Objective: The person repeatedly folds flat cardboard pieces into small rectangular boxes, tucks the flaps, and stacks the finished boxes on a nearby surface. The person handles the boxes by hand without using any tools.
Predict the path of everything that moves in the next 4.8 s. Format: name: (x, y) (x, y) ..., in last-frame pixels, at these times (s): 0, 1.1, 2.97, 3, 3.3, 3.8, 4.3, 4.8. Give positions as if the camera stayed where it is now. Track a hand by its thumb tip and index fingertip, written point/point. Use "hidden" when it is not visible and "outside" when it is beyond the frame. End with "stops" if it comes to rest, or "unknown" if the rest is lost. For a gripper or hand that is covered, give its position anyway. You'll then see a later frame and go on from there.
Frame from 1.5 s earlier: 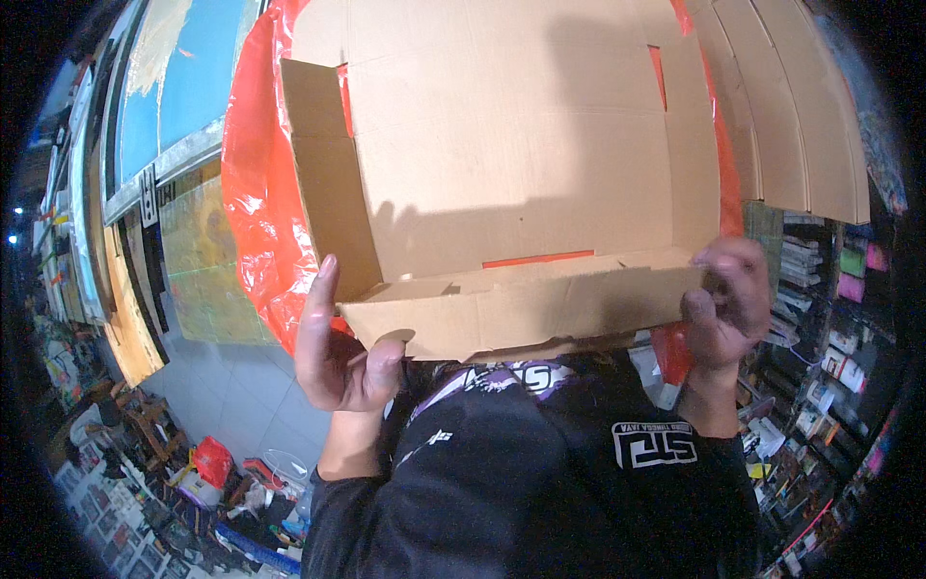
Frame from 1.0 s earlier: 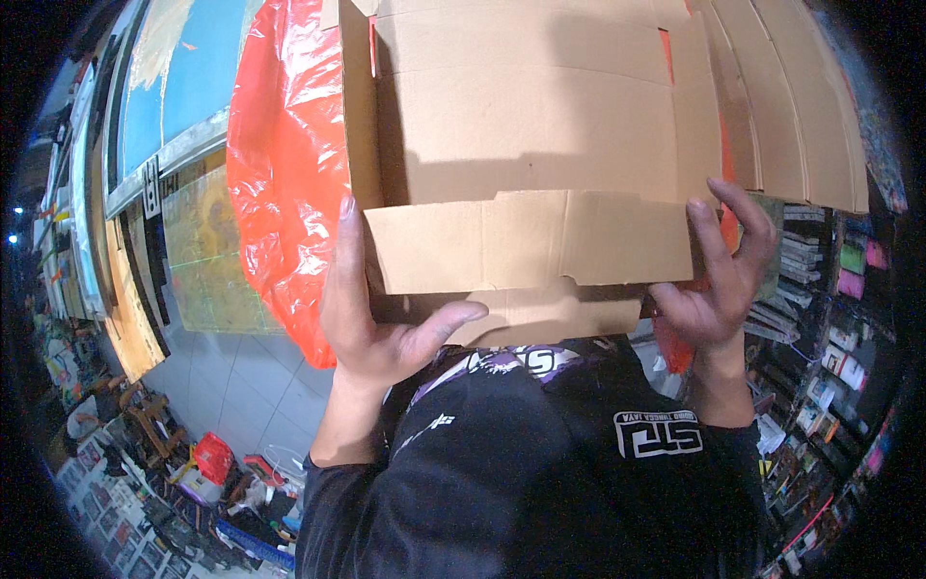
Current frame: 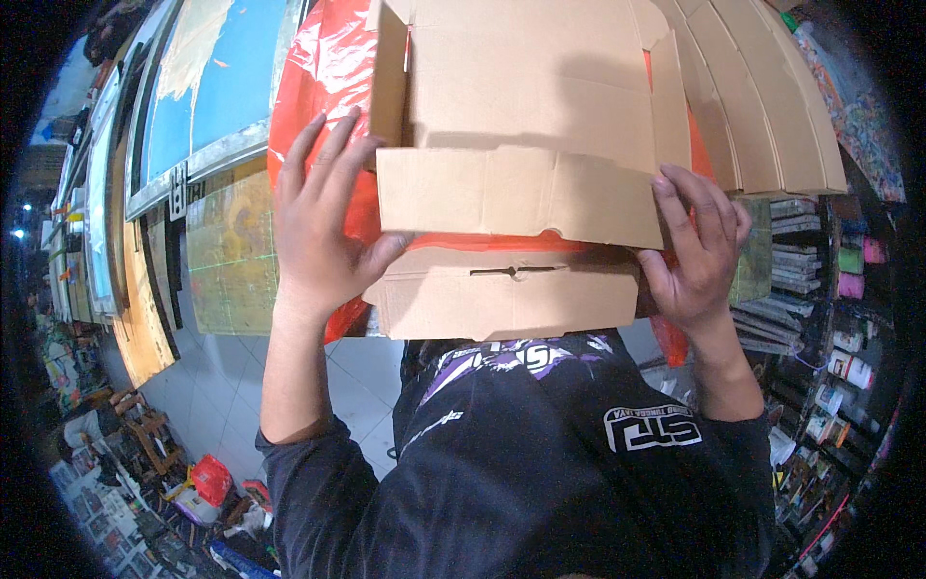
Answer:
brown cardboard box: (524, 123) (506, 194) (518, 172) (522, 173) (543, 152) (522, 209) (520, 199) (516, 185)
left hand: (396, 217)/(372, 134) (477, 339)/(451, 269) (477, 314)/(472, 239) (480, 307)/(485, 243) (462, 285)/(474, 229) (413, 339)/(441, 329) (394, 297)/(411, 270) (404, 267)/(358, 203)
right hand: (643, 251)/(654, 173) (645, 277)/(664, 218) (598, 269)/(587, 203) (597, 270)/(586, 205) (699, 228)/(720, 188) (660, 322)/(676, 294) (627, 335)/(656, 283) (638, 308)/(651, 268)

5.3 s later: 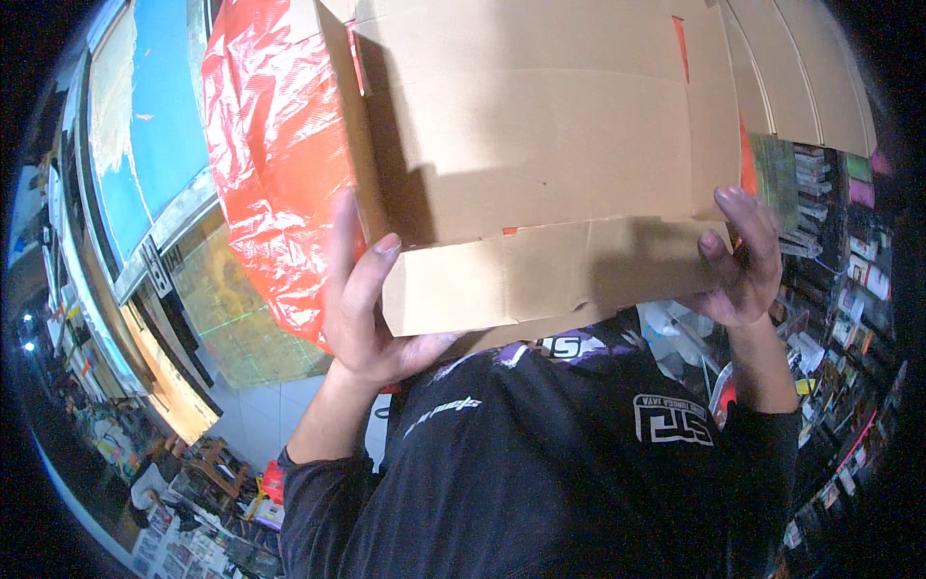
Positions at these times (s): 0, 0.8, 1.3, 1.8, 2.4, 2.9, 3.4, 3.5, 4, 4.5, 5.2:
brown cardboard box: (535, 152) (537, 136) (541, 129) (527, 125) (506, 158) (524, 113) (524, 113) (524, 113) (532, 132) stops
left hand: (468, 316)/(374, 222) (480, 306)/(395, 177) (476, 292)/(362, 162) (461, 276)/(375, 186) (511, 307)/(521, 258) (242, 244)/(190, 128) (290, 3)/(242, 14) (317, 30)/(294, 40) (379, 107)/(403, 85) (375, 101)/(400, 85) (321, 161)/(295, 119)
right hand: (666, 279)/(695, 228) (666, 262)/(702, 213) (673, 266)/(709, 198) (667, 240)/(699, 169) (644, 274)/(623, 259) (769, 203)/(785, 114) (696, 5)/outside (709, 40)/(718, 23) (668, 100)/(653, 75) (661, 87)/(646, 74) (716, 144)/(720, 112)

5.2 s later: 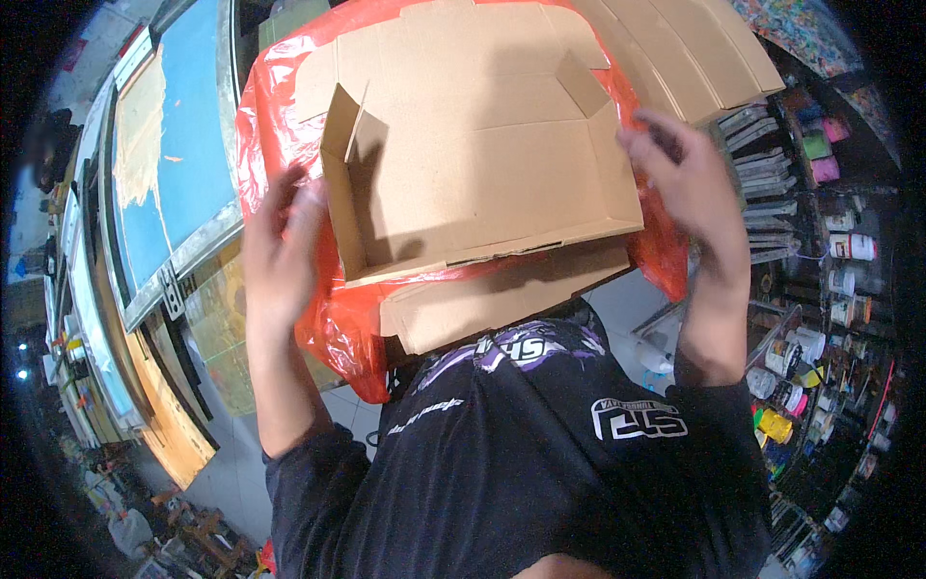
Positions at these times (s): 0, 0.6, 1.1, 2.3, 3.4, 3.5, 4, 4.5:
brown cardboard box: (477, 166) (457, 160) (445, 163) (465, 186) (458, 172) (458, 161) (474, 169) (484, 218)
left hand: (324, 184)/(305, 162) (323, 270)/(298, 230) (323, 268)/(291, 234) (337, 267)/(311, 215) (249, 180)/(246, 176) (280, 137)/(276, 157) (274, 115)/(291, 107) (344, 204)/(295, 153)
right hand: (613, 135)/(622, 115) (617, 173)/(622, 142) (628, 177)/(630, 155) (627, 182)/(617, 160) (606, 51)/(596, 54) (571, 32)/(579, 37) outside/(542, 5) (585, 77)/(579, 36)

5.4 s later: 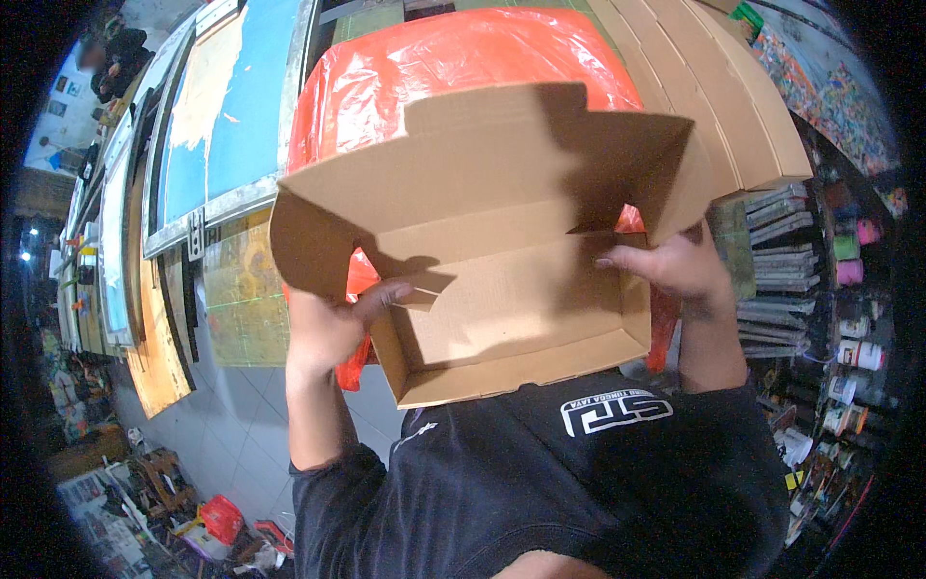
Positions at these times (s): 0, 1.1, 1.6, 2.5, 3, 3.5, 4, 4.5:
brown cardboard box: (499, 261) (495, 225) (482, 185) (465, 174) stops
left hand: (394, 285)/(365, 233) (302, 282)/(344, 173) (341, 243)/(349, 204) (445, 246)/(379, 200) unknown
right hand: (601, 258)/(610, 179) (714, 226)/(622, 129) (625, 181)/(603, 140) (544, 224)/(562, 159) (543, 229)/(562, 164) unknown

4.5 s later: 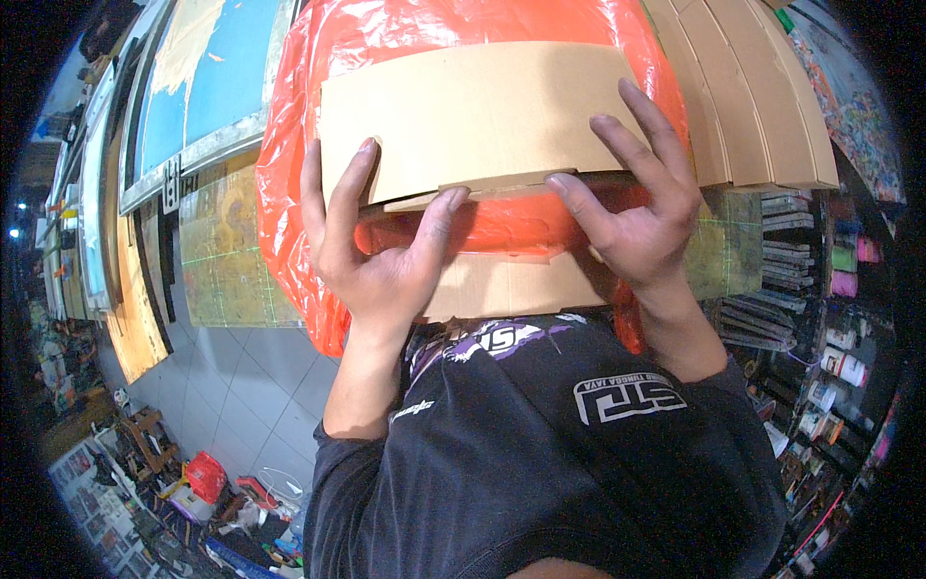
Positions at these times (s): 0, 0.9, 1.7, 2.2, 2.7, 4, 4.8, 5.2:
brown cardboard box: (472, 122) (479, 117) (480, 110) (481, 110) (483, 114) (833, 112) (813, 77) (836, 94)
left hand: (449, 194)/(374, 146) (451, 187)/(379, 142) (452, 185)/(449, 153) (467, 200)/(464, 165) (459, 198)/(466, 172) (339, 230)/(317, 188) (361, 224)/(327, 185) (417, 296)/(400, 287)
right hand: (557, 181)/(597, 121) (562, 177)/(602, 120) (564, 171)/(565, 137) (553, 191)/(554, 157) (551, 194)/(550, 161) (840, 212)/(878, 192) (818, 153)/(848, 138) (821, 200)/(865, 195)

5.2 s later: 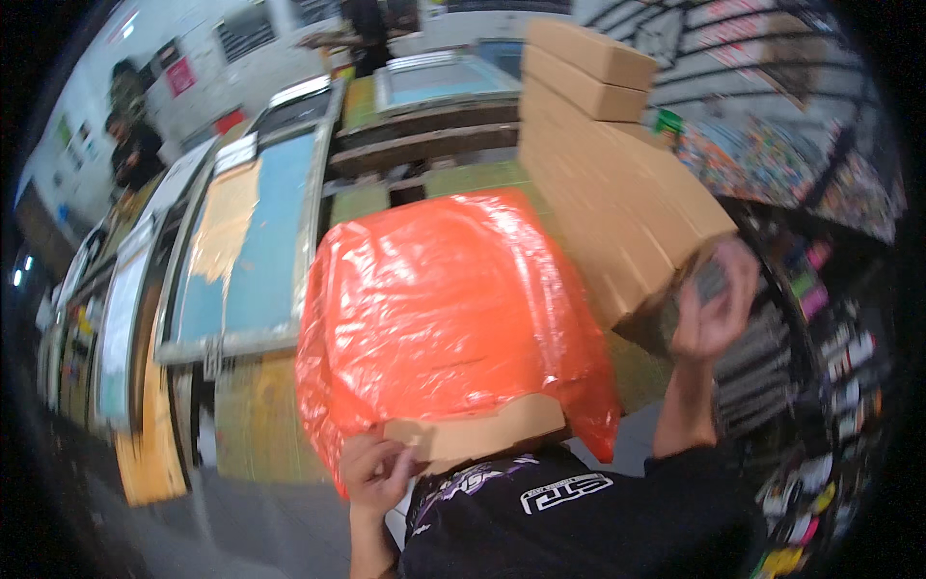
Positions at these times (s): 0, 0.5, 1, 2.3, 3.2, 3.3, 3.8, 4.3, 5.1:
flat slotted cardboard box blank: (475, 433) (475, 433) (475, 433) (447, 409) (453, 529) (460, 510) (467, 498) (475, 531) outside
left hand: (414, 450)/(402, 442) (436, 454)/(420, 413) (450, 446)/(426, 410) (415, 523)/(390, 502) (427, 524)/(435, 499) (427, 526)/(430, 499) (413, 538)/(419, 513) outside/(422, 559) outside
right hand: (671, 284)/(703, 249) (525, 438)/(509, 400) (517, 406)/(503, 382) (524, 379)/(503, 364) (538, 523)/(541, 508) (573, 481)/(593, 454) (605, 437)/(611, 404) (602, 464)/(600, 435) (617, 574)/(626, 536)

